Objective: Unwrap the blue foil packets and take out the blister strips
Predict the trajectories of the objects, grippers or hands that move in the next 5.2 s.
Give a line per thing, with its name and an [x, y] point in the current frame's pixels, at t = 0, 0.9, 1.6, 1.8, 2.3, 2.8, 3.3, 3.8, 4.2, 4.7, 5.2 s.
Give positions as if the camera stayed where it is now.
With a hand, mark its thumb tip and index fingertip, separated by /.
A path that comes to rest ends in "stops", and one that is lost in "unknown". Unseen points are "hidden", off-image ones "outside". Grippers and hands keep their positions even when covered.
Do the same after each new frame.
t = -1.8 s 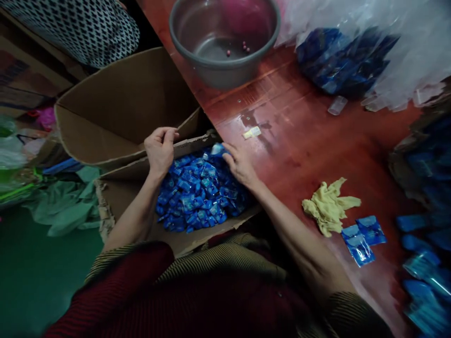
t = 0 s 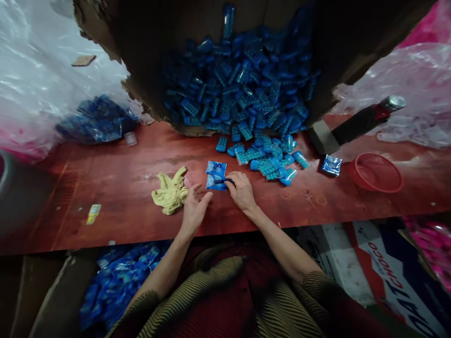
blue foil wrapper: [217, 184] [216, 191] [222, 193] [221, 192] [219, 197] [212, 191] [221, 202] [216, 201] [215, 197] [218, 201] [214, 201]
left hand: [209, 192]/[202, 185] [217, 190]/[215, 198] [223, 192]/[220, 193] [220, 191]/[217, 195] [214, 191]/[213, 198] [207, 190]/[209, 197] [213, 201]/[214, 202] [210, 198]/[213, 201] [209, 193]/[214, 197] [214, 195]/[215, 200] [210, 196]/[211, 200]
right hand: [225, 182]/[222, 181] [218, 191]/[218, 196] [224, 188]/[224, 194] [223, 187]/[222, 192] [229, 172]/[230, 173] [221, 191]/[219, 180] [221, 201]/[220, 191] [222, 200]/[221, 194] [224, 196]/[221, 190] [224, 201]/[217, 190] [237, 163]/[237, 159]

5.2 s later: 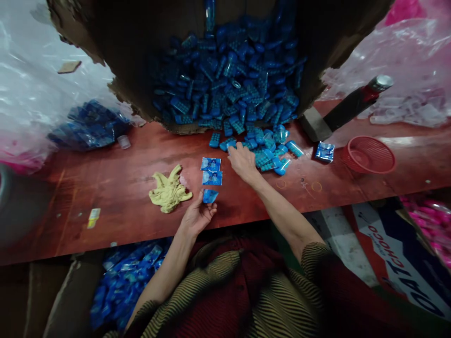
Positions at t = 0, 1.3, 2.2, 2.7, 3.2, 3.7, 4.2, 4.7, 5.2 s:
blue foil wrapper: [209, 196] [210, 196] [206, 196] [205, 196] [189, 206] [188, 208] [194, 205] [197, 203] [204, 202]
turquoise blister pack: [237, 150] [228, 185] [229, 190] [227, 194] [214, 201] [209, 204] [214, 204] [218, 202] [220, 202]
left hand: [206, 192]/[206, 196] [202, 192]/[205, 195] [198, 195]/[200, 197] [195, 195]/[200, 199] [176, 203]/[185, 208] [177, 206]/[183, 208] [185, 201]/[189, 203] [187, 198]/[190, 200] [196, 198]/[197, 201]
right hand: [230, 157]/[231, 153] [230, 177]/[230, 172] [231, 191]/[236, 181] [228, 196]/[236, 187] [210, 209]/[221, 192] [209, 206]/[220, 195] [215, 205]/[225, 196] stops

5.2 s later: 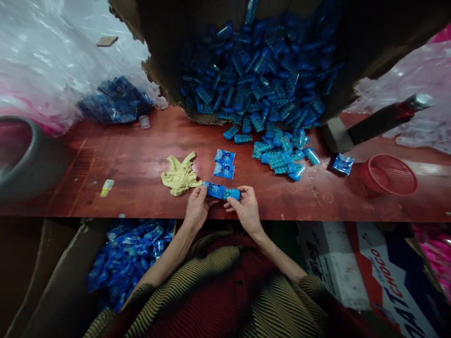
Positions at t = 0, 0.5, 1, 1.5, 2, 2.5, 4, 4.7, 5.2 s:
blue foil wrapper: [214, 191] [212, 189] [214, 189] [220, 189] [222, 191] [222, 192] [152, 183] [143, 173] [143, 173]
left hand: [208, 185]/[207, 189] [214, 187]/[213, 190] [215, 184]/[216, 187] [220, 188]/[224, 185] [222, 192]/[227, 188] [226, 194]/[229, 193] [142, 183]/[154, 181] [216, 177]/[215, 174] [180, 172]/[178, 163]
right hand: [228, 196]/[237, 191] [224, 201]/[230, 195] [222, 205]/[226, 197] [220, 209]/[231, 183] [219, 211]/[232, 177] [221, 211]/[230, 177] [227, 181]/[226, 172] [228, 170]/[228, 168] [184, 178]/[182, 166]

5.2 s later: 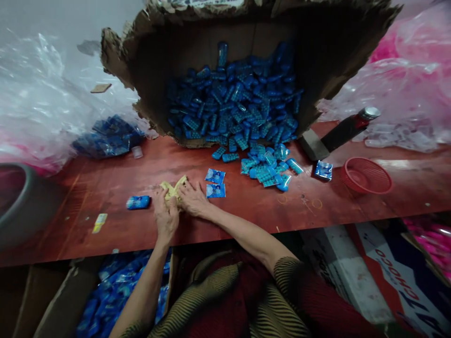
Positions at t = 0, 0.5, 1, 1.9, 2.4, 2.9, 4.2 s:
blue foil wrapper: [216, 191] [214, 193] [212, 193] [212, 192] [213, 193] [213, 187] [215, 205]
left hand: [174, 198]/[172, 189] [188, 201]/[181, 194] [210, 206]/[209, 200] [214, 193]/[213, 195] [213, 196]/[216, 199] [216, 190]/[214, 184] [217, 202]/[214, 203]
right hand: [179, 202]/[176, 191] [220, 196]/[217, 190] [218, 196]/[216, 190] [219, 187]/[220, 186] [216, 191]/[212, 189] [220, 190]/[216, 176] [217, 202]/[216, 204]

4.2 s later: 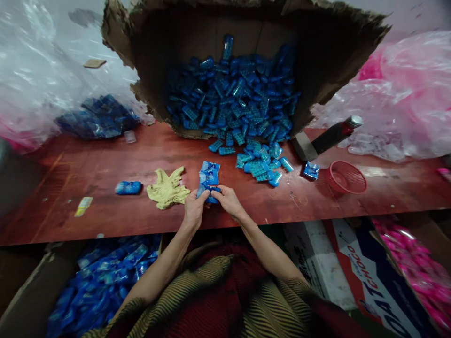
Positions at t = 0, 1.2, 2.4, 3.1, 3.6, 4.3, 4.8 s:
turquoise blister pack: hidden hidden [225, 194] [224, 196] [216, 199] [213, 202] [217, 198]
turquoise blister pack: [241, 161] [233, 168] [227, 177] stops
left hand: [211, 191]/[207, 193] [205, 193]/[208, 197] [204, 188]/[203, 196] [201, 187]/[200, 195] [208, 189]/[204, 192] [206, 190]/[209, 188] [208, 187]/[209, 188]
right hand: [211, 192]/[210, 194] [236, 167]/[235, 162] [215, 199]/[216, 187] [215, 201]/[215, 188] [213, 202]/[208, 192] [217, 199]/[214, 193] [219, 201]/[217, 194]

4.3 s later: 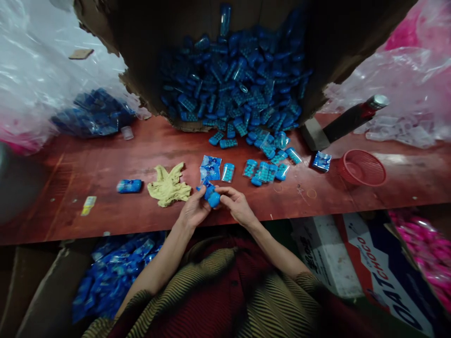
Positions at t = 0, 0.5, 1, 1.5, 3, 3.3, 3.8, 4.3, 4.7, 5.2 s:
blue foil wrapper: [210, 193] [207, 188] [210, 187] [205, 187] [206, 191] [205, 188] [208, 187] [215, 184] [214, 185] [204, 193]
turquoise blister pack: [214, 199] [218, 195] [217, 194] [216, 195] [219, 198] [217, 198] [221, 195] [226, 193] [224, 193] [212, 202]
left hand: [206, 186]/[210, 184] [208, 184]/[210, 185] [212, 184]/[210, 188] [212, 187]/[210, 188] [212, 188]/[212, 188] [212, 188]/[212, 191] [215, 191]/[215, 191] unknown
right hand: [217, 198]/[215, 190] [219, 198]/[218, 191] [216, 199]/[217, 189] [217, 199]/[217, 190] [220, 198]/[222, 195] [217, 202]/[219, 195] [222, 197]/[224, 191] [228, 193]/[230, 189] [226, 193]/[228, 187] [213, 208]/[214, 198]

